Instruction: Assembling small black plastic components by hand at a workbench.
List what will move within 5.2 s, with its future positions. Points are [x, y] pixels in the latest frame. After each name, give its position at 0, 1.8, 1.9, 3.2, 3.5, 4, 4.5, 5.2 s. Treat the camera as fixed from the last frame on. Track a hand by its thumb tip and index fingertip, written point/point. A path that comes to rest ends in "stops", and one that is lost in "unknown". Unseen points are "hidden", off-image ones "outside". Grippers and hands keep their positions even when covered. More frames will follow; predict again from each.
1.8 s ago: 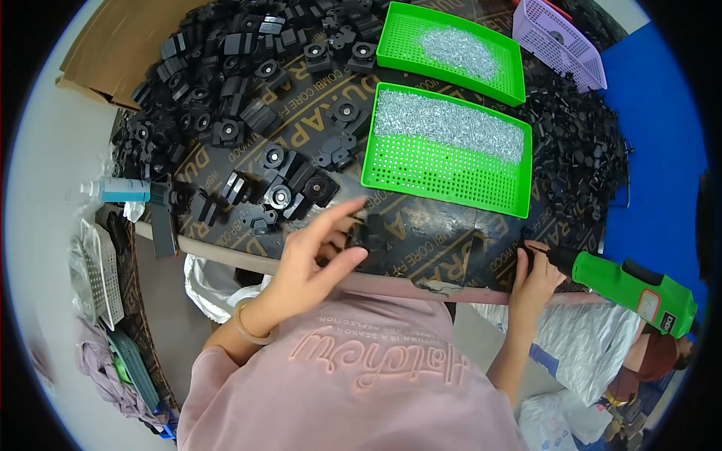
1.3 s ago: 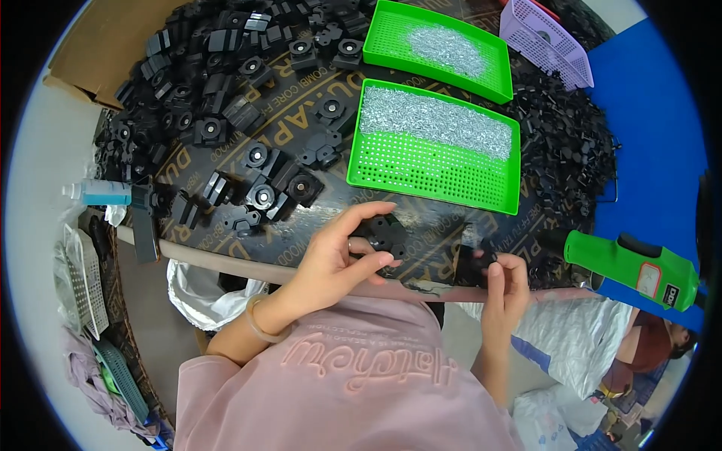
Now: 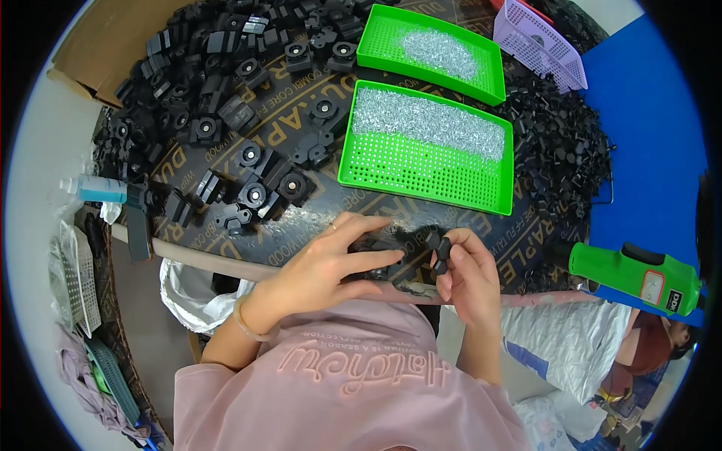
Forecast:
black two-pronged plastic cover: [441, 255] [380, 259] [380, 259] [387, 262] [392, 258] [391, 258] [393, 258] [405, 259]
left hand: [368, 284]/[397, 245] [376, 275]/[380, 199] [375, 275]/[379, 198] [378, 280]/[375, 223] stops
right hand: [451, 246]/[443, 239] [391, 238]/[393, 236] unknown

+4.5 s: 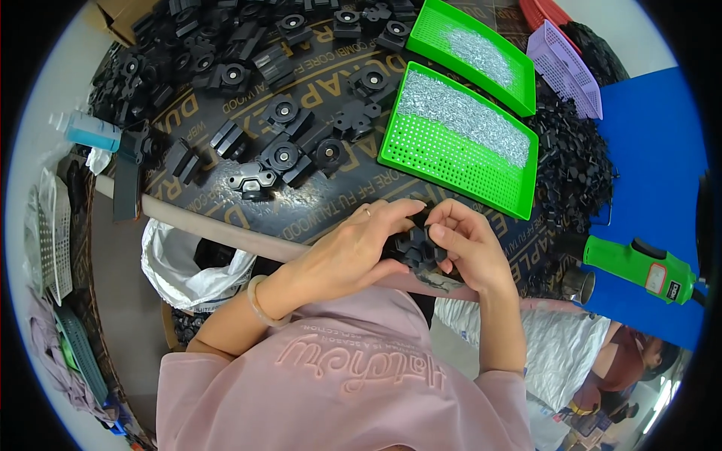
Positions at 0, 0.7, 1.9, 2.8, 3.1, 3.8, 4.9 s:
black plastic housing with metal insert: [413, 247] [413, 248] [412, 249] [405, 242] [405, 239] [391, 193] [391, 193]
black plastic housing with metal insert: [329, 153] [329, 153] [329, 153] [329, 153] [329, 153] [329, 153] [330, 134]
black two-pronged plastic cover: [424, 246] [447, 246] [420, 250] [410, 251] [406, 252] [390, 194] [390, 194]
left hand: [399, 270]/[410, 204] [400, 269]/[413, 205] [400, 270]/[415, 224] [399, 245]/[396, 216] [401, 269]/[410, 211] [365, 192]/[368, 161] [313, 148]/[316, 111]
right hand: [429, 229]/[428, 227] [459, 228]/[449, 222] [427, 226]/[423, 224] [397, 270]/[421, 225] [402, 267]/[419, 225] [552, 279]/[561, 278] [570, 270]/[566, 262]

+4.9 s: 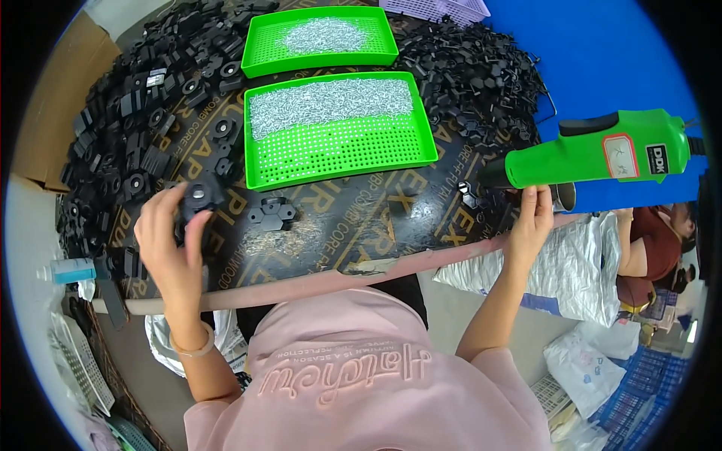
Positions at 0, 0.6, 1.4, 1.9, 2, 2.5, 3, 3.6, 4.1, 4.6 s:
black plastic housing with metal insert: [201, 196] [343, 258] [349, 241] [352, 252] [352, 252] [356, 252] [356, 251] [354, 226] [344, 257] [255, 244]
black two-pronged plastic cover: hidden [464, 229] [431, 233] [364, 251] [363, 251] [362, 254] [353, 239] [343, 221] [348, 268] [254, 245]
left hand: [199, 212]/[182, 186] [338, 272]/[340, 237] [348, 262]/[349, 249] [348, 266]/[337, 214] [348, 265]/[336, 211] [348, 265]/[334, 209] [347, 264]/[338, 226] [230, 247]/[214, 239] [329, 282]/[328, 243] [259, 262]/[230, 234]
right hand: [529, 183]/[521, 176] [477, 222]/[461, 191] [436, 225]/[428, 201] [370, 230]/[364, 224] [364, 232]/[358, 228] [356, 238]/[353, 230] [355, 271]/[352, 232] [361, 244]/[357, 200] [353, 237]/[343, 228] [470, 198]/[481, 187]

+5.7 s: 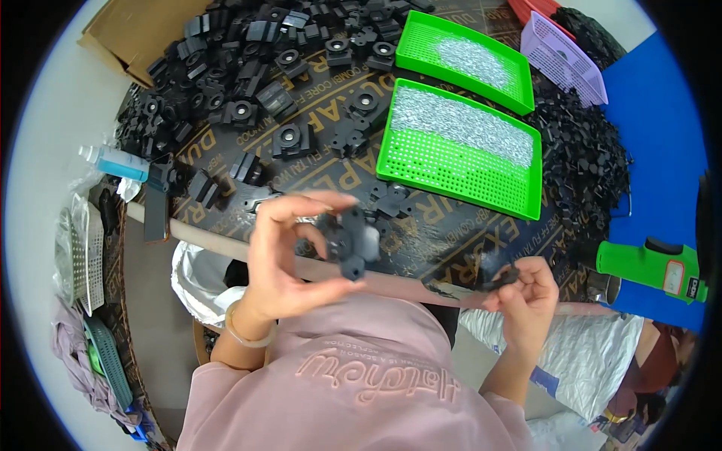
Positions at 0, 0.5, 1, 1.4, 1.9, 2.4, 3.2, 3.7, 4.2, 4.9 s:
black plastic housing with metal insert: [347, 240] [442, 274] [452, 280] [454, 282] [448, 287] [450, 288] [445, 287] [450, 290] [437, 266] [416, 231]
black two-pronged plastic cover: [500, 278] [501, 289] [479, 304] [479, 301] [466, 297] [466, 297] hidden hidden hidden [416, 227]
left hand: [359, 284]/[320, 208] [439, 306]/[451, 234] [436, 248]/[461, 259] [443, 249]/[463, 262] [439, 251]/[459, 268] [441, 257]/[451, 274] [441, 263]/[446, 268] [456, 317]/[461, 273] [413, 259]/[428, 224] [415, 274]/[435, 251]
right hand: [502, 287]/[513, 266] [508, 295]/[504, 282] [485, 306]/[484, 290] [486, 297]/[482, 283] [471, 295]/[481, 282] [467, 297]/[477, 285] [452, 290]/[452, 258] [446, 298]/[452, 268] [562, 271]/[569, 270] [559, 274]/[560, 281]

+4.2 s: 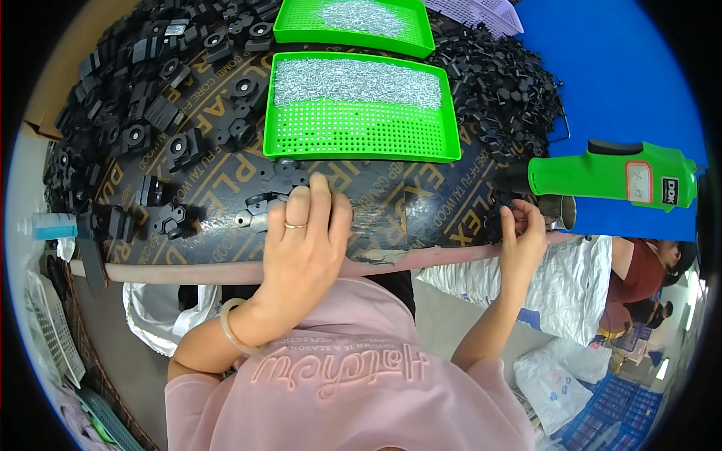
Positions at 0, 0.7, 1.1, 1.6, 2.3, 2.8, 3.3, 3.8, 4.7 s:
black plastic housing with metal insert: [352, 237] [320, 207] stops
black two-pronged plastic cover: hidden hidden [388, 269] [384, 273] [375, 259] [377, 268] [374, 265] [376, 266] [380, 267]
handful of black plastic covers: hidden hidden hidden [478, 91] [472, 73] [487, 148] [480, 176] [477, 187] [476, 192]
left hand: [336, 234]/[338, 195] [337, 250]/[347, 222] [371, 277]/[387, 253] [367, 276]/[382, 259] [367, 270]/[376, 255] [367, 275]/[377, 261] [366, 271]/[372, 257] unknown
right hand: [505, 209]/[514, 206] [502, 212]/[506, 219] [421, 246]/[439, 216] [460, 237]/[502, 202] [453, 89]/[452, 57] [504, 176]/[496, 161] [516, 214]/[518, 208] [463, 186]/[476, 176] [471, 211]/[480, 196]

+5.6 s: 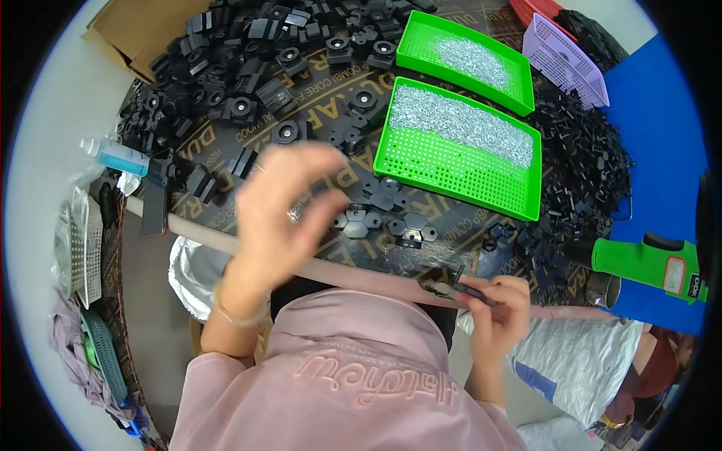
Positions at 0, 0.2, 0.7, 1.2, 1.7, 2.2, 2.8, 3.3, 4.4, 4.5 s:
black plastic housing with metal insert: [290, 134] [289, 135] [384, 250] [408, 289] [419, 293] [419, 304] [431, 303] [432, 296] [439, 280] [469, 261]
black two-pronged plastic cover: [472, 292] [473, 294] [465, 304] [457, 322] [455, 319] [489, 320] [460, 319] [472, 315] [455, 285] [482, 261]
left hand: [334, 205]/[340, 165] [273, 154]/[288, 113] [380, 284]/[403, 218] [404, 334]/[434, 260] [415, 319]/[446, 263] [413, 331]/[427, 281] [419, 322]/[446, 281] [423, 306]/[444, 267] [424, 318]/[422, 258] [403, 295]/[396, 249]
right hand: [458, 299]/[481, 291] [463, 302]/[491, 292] [461, 312]/[493, 285] [449, 329]/[477, 299] [464, 330]/[481, 295] [491, 325]/[500, 282] [464, 323]/[472, 293] [474, 317]/[481, 290] [436, 303]/[468, 258] [469, 276]/[496, 244]

